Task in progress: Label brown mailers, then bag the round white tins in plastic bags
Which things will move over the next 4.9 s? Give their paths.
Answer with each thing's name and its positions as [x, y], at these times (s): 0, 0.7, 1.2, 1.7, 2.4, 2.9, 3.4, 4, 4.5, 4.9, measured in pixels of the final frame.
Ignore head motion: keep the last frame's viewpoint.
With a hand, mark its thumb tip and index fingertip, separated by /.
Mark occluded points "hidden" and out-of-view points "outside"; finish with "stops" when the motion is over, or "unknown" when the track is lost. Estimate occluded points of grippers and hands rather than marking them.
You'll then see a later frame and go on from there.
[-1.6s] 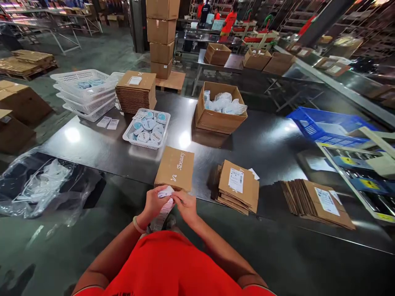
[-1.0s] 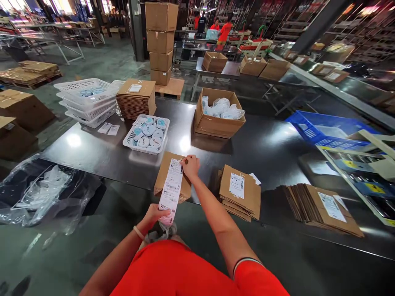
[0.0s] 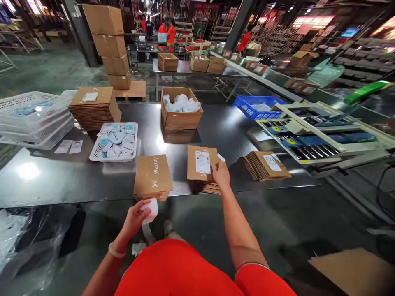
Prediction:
strip of white shipping labels: [149, 211] [138, 221] [156, 214] [152, 229] [151, 210] [154, 213] [144, 222] [154, 211] [151, 228] [143, 217]
flat brown mailer: [202, 164] [210, 173] [210, 173] [210, 173] [210, 173] hidden hidden hidden hidden hidden
flat brown mailer: [154, 174] [154, 174] [154, 174] [154, 174] [154, 174] [212, 173] stops
white shipping label: [202, 162] [207, 169] [207, 169] [207, 169] [207, 169] hidden hidden hidden hidden hidden
white shipping label: hidden hidden [156, 189] [154, 175] [153, 173] [211, 170] stops
white shipping label: hidden hidden hidden hidden hidden hidden hidden [153, 191] [149, 175] [151, 174]
left hand: [153, 209]/[153, 202] [147, 222]/[140, 211] [161, 219]/[159, 214] [149, 219]/[151, 224] [148, 198]/[142, 188] [155, 216]/[152, 200] [137, 216]/[133, 204] [160, 217]/[158, 212] [141, 215]/[146, 220] [143, 198]/[142, 190]
right hand: [210, 165]/[214, 162] [139, 214]/[141, 211] [160, 175]/[160, 177] [152, 166]/[152, 153] [169, 174]/[167, 171] [183, 189]/[184, 184] [138, 215]/[139, 208] [160, 176]/[160, 177] [148, 168]/[151, 155] [160, 169]/[165, 160]

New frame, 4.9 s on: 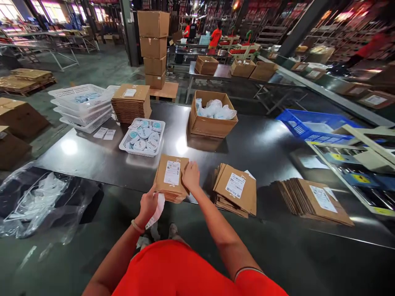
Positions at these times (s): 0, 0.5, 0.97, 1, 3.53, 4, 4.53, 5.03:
strip of white shipping labels: [156, 210] [164, 203] [156, 210] [156, 212] [152, 206] [154, 205] [165, 213] [156, 207]
flat brown mailer: [172, 175] [238, 188] [234, 189] [234, 189] hidden hidden hidden hidden
white shipping label: [172, 173] [232, 182] [231, 186] [231, 186] hidden hidden hidden hidden
left hand: [159, 193]/[159, 185] [164, 209]/[165, 193] [143, 193]/[140, 188] [148, 197]/[145, 189] [147, 195]/[146, 188] [163, 212]/[159, 205] [168, 213]/[168, 214] [157, 192]/[156, 185]
right hand: [180, 169]/[187, 163] [214, 186]/[220, 177] [156, 203]/[157, 197] [156, 203]/[157, 198] [156, 202]/[158, 198] [163, 205]/[160, 209] [178, 165]/[178, 163] [178, 166]/[184, 161]

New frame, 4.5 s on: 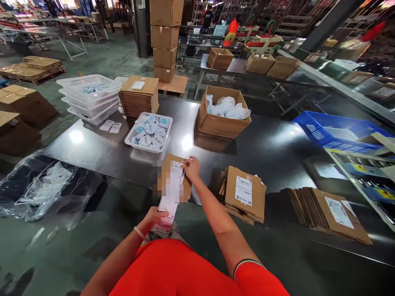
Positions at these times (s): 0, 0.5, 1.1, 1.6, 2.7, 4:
strip of white shipping labels: [167, 213] [158, 206] [166, 214] [155, 210] [156, 217] [152, 209]
flat brown mailer: [175, 177] [176, 176] [243, 188] [241, 190] [241, 190] hidden
white shipping label: [175, 177] [177, 173] [239, 185] [237, 186] [237, 186] hidden
white shipping label: hidden hidden hidden hidden [172, 174] [238, 188]
left hand: [171, 213]/[170, 214] [160, 191]/[159, 184] [169, 211]/[166, 200] [153, 199]/[150, 190] [154, 204]/[155, 209] [142, 190]/[140, 188]
right hand: [183, 165]/[184, 162] [183, 165]/[190, 161] [234, 185]/[241, 180] [154, 199]/[159, 198] [171, 169]/[176, 158] [155, 202]/[157, 197]

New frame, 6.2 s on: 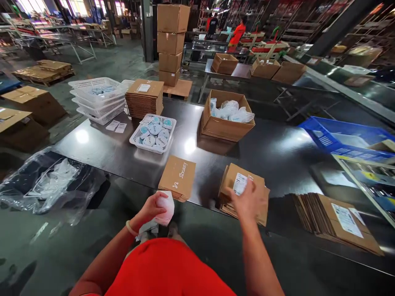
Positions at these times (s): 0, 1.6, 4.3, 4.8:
strip of white shipping labels: [164, 208] [169, 201] [214, 193] [210, 194]
flat brown mailer: [178, 176] [178, 176] [242, 191] [238, 192]
white shipping label: hidden [176, 176] [228, 192] [224, 194]
left hand: [169, 211]/[166, 199] [171, 202]/[168, 211] [226, 188]/[219, 184] [218, 191]/[215, 186]
right hand: [222, 184]/[231, 179] [185, 166]/[185, 166] [257, 193]/[252, 196] [254, 188]/[249, 191]

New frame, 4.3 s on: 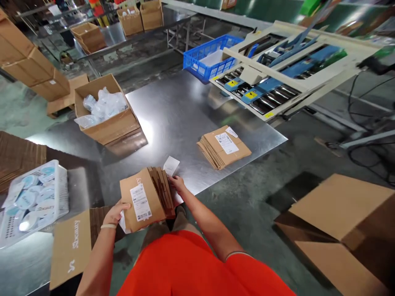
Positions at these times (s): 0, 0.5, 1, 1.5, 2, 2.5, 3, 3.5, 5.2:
strip of white shipping labels: [123, 222] [123, 225] [121, 232] [124, 231] [132, 228] [131, 230] [133, 224] [140, 223] [139, 217]
flat brown mailer: [141, 200] [140, 204] [136, 215] [140, 212] [144, 203] [143, 206] [153, 195] [148, 197] hidden
stack of labelled brown mailers: [151, 197] [150, 200] [147, 207] [152, 202] [156, 191] [158, 193] [163, 186] [165, 185] [156, 187]
white paper slip: [171, 165] [168, 163] [170, 165] [173, 153] [160, 141] [152, 152] [178, 119] [148, 166] [118, 168]
white shipping label: [141, 202] [138, 208] [135, 220] [138, 216] [143, 207] [142, 210] [152, 198] [146, 197] hidden
left hand: [131, 206]/[133, 199] [128, 213]/[131, 204] [126, 224]/[130, 212] [128, 220]/[132, 208] [133, 212]/[138, 199] [133, 214]/[139, 201] [143, 201]/[141, 189] [145, 200]/[140, 195] [136, 196]/[140, 186]
right hand: [167, 175]/[168, 178] [163, 171]/[164, 176] [162, 171]/[163, 172] [168, 163]/[168, 160] [163, 155]/[163, 153] [159, 163]/[158, 161] [175, 137]/[178, 132] [175, 163]/[179, 159] unknown

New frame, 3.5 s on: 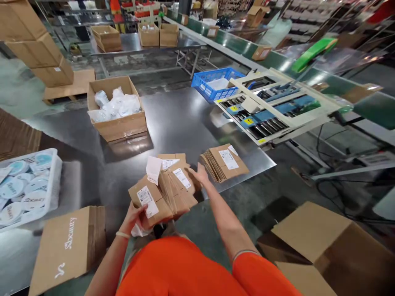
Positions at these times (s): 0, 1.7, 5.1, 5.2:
strip of white shipping labels: [139, 229] [141, 221] hidden hidden
white paper slip: [153, 169] [125, 167] [166, 152] [169, 151]
left hand: [147, 204]/[140, 198] [142, 199]/[144, 189] unknown

